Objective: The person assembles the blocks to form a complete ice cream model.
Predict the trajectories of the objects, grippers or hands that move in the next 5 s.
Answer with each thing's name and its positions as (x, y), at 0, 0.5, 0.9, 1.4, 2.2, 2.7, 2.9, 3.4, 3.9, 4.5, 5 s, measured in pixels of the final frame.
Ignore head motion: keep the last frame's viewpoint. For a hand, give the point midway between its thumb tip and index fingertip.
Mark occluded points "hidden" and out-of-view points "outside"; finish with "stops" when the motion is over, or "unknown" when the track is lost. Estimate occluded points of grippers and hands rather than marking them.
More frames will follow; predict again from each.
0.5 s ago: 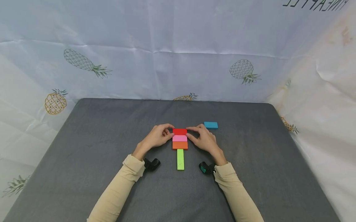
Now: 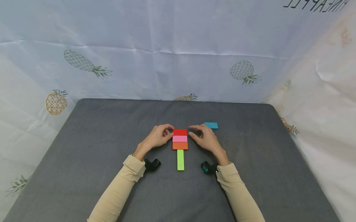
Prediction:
blue rectangular block: (211, 125) (211, 125) (211, 125) (211, 125) (211, 125) (209, 124) (207, 124) (201, 124) (194, 125) (191, 126) (190, 126)
right hand: (189, 132) (200, 128) (211, 126) (214, 126) (213, 126) (211, 126) (208, 125) (203, 125) (195, 125) stops

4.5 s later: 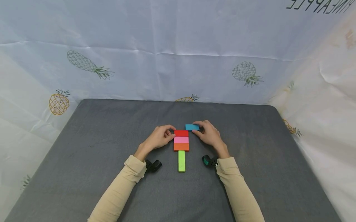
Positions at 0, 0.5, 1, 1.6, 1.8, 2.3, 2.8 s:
blue rectangular block: (192, 127) (191, 127) (191, 127) (187, 127) (185, 127) stops

